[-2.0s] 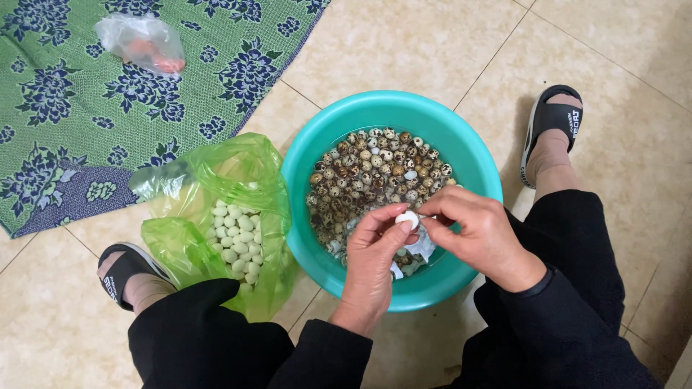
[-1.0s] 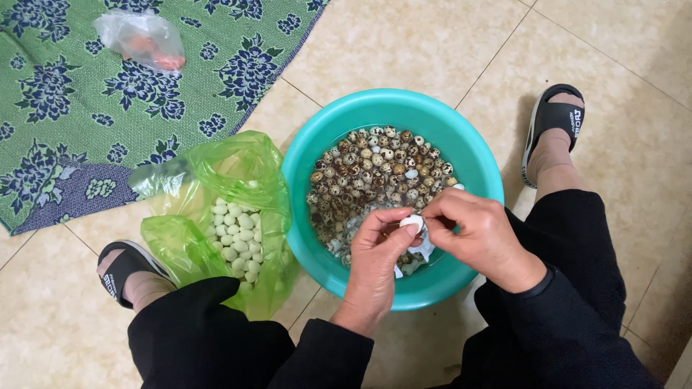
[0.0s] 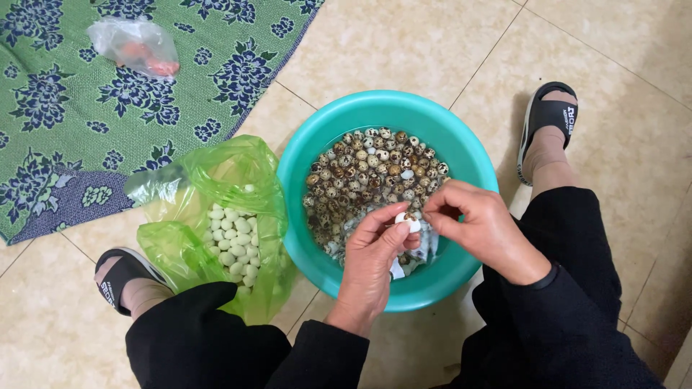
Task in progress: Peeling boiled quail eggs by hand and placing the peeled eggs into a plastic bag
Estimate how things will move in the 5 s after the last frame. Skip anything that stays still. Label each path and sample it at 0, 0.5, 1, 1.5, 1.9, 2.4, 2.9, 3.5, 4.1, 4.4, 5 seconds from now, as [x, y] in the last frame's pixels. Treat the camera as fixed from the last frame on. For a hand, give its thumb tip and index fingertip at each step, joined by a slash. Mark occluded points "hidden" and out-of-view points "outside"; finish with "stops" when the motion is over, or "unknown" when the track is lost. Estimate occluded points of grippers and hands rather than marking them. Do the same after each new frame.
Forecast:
quail egg: [408, 221] [408, 225] [408, 220] [409, 223] [406, 219] [394, 213] [288, 216] hidden hidden hidden hidden
quail egg: hidden hidden hidden hidden hidden hidden hidden hidden [362, 202] [375, 205] [414, 221]
left hand: [407, 225]/[405, 206] [409, 227]/[406, 207] [404, 222]/[397, 194] [406, 224]/[402, 217] [405, 224]/[398, 211] [388, 218]/[384, 205] [271, 220]/[293, 212] [313, 215]/[311, 205] [368, 222]/[351, 204] [382, 216]/[373, 201] [419, 235]/[414, 218]
right hand: [428, 218]/[428, 216] [425, 225]/[426, 229] [432, 215]/[432, 224] [429, 214]/[428, 225] [441, 205]/[438, 212] [450, 201]/[446, 204] [408, 225]/[413, 228] [395, 216]/[402, 212] [362, 209]/[368, 199] [382, 206]/[384, 192] [427, 220]/[419, 214]

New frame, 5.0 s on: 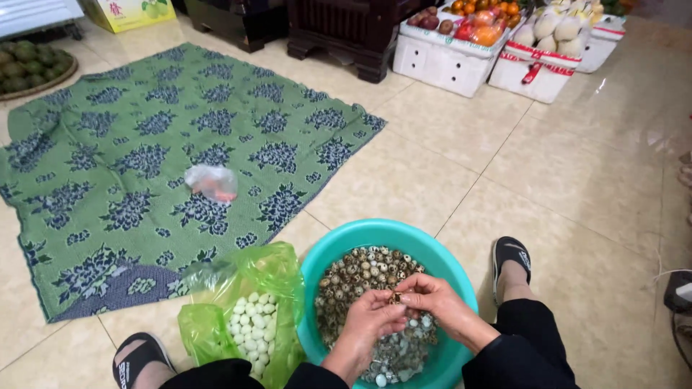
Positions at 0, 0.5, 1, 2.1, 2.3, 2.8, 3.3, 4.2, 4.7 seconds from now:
left hand: [399, 308]/[396, 298] [386, 301]/[384, 299] [389, 300]/[386, 300] [385, 294]/[385, 280] [379, 291]/[380, 281] [391, 304]/[378, 279] [397, 309]/[390, 290] [381, 293]/[380, 282] [387, 306]/[380, 297]
right hand: [405, 298]/[399, 294] [398, 300]/[393, 288] [403, 305]/[400, 305] [413, 295]/[410, 295] [406, 299]/[409, 306] [401, 304]/[397, 300] [402, 305]/[398, 304] [402, 302]/[408, 308] [396, 304]/[396, 303]

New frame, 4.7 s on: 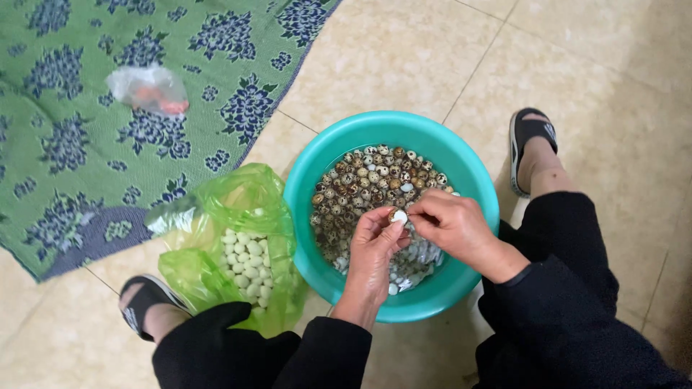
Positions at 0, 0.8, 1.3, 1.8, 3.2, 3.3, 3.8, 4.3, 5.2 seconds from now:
quail egg: [398, 217] [397, 223] [394, 225] [397, 229] [404, 229] [406, 230] [400, 226] [397, 228] [404, 231]
left hand: [401, 222]/[392, 211] [395, 226]/[391, 213] [393, 226]/[383, 219] [404, 229]/[391, 220] [406, 230]/[394, 215] [406, 231]/[393, 216] [400, 227]/[384, 216] [405, 231]/[391, 220] [414, 242]/[394, 213]
right hand: [411, 219]/[412, 218] [421, 230]/[421, 231] [409, 228]/[414, 225] [411, 229]/[416, 230] [419, 224]/[423, 225] [423, 224]/[429, 225] [425, 223]/[428, 223] [419, 229]/[419, 227] [425, 229]/[423, 228]

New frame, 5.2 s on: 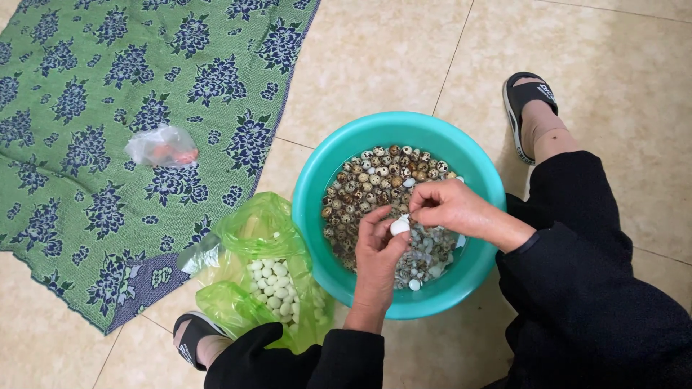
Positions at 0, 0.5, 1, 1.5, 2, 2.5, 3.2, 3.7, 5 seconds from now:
quail egg: [400, 226] [391, 226] [382, 223] [378, 223] [375, 225] [359, 231] [266, 275] hidden hidden
left hand: [409, 235]/[388, 210] [395, 228]/[389, 218] [371, 227]/[372, 214] [366, 224]/[366, 214] [364, 226]/[367, 215] [342, 229]/[359, 227] [280, 269]/[259, 266] [317, 237]/[314, 223] [384, 226]/[381, 220]
right hand: [420, 219]/[419, 219] [416, 215]/[415, 214] [423, 210]/[420, 207] [428, 200]/[426, 198] [440, 189]/[441, 186] [416, 220]/[428, 218] [433, 231]/[431, 230] [416, 234]/[414, 226] [388, 226]/[385, 211]

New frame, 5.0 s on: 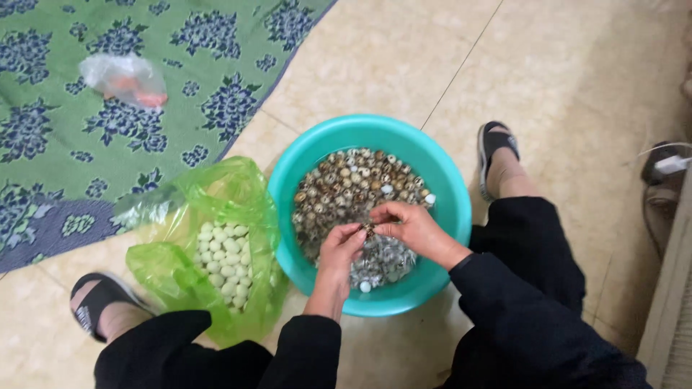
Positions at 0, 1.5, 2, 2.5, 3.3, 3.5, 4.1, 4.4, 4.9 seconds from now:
quail egg: [368, 229] hidden [389, 234] [382, 222] [387, 227] [388, 226] [381, 225] [382, 225] [387, 226]

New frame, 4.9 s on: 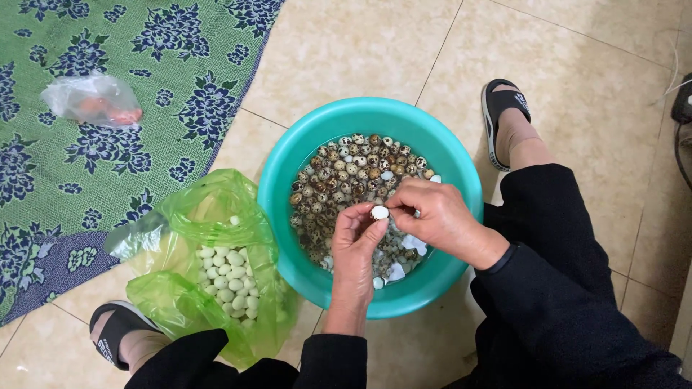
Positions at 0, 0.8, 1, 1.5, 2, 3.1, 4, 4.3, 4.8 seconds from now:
left hand: [387, 221]/[372, 206] [369, 213]/[368, 202] [372, 214]/[367, 205] [376, 214]/[371, 205] [378, 217]/[373, 203] [385, 222]/[370, 212] [380, 216]/[369, 200] [381, 218]/[372, 205] [388, 220]/[374, 211]

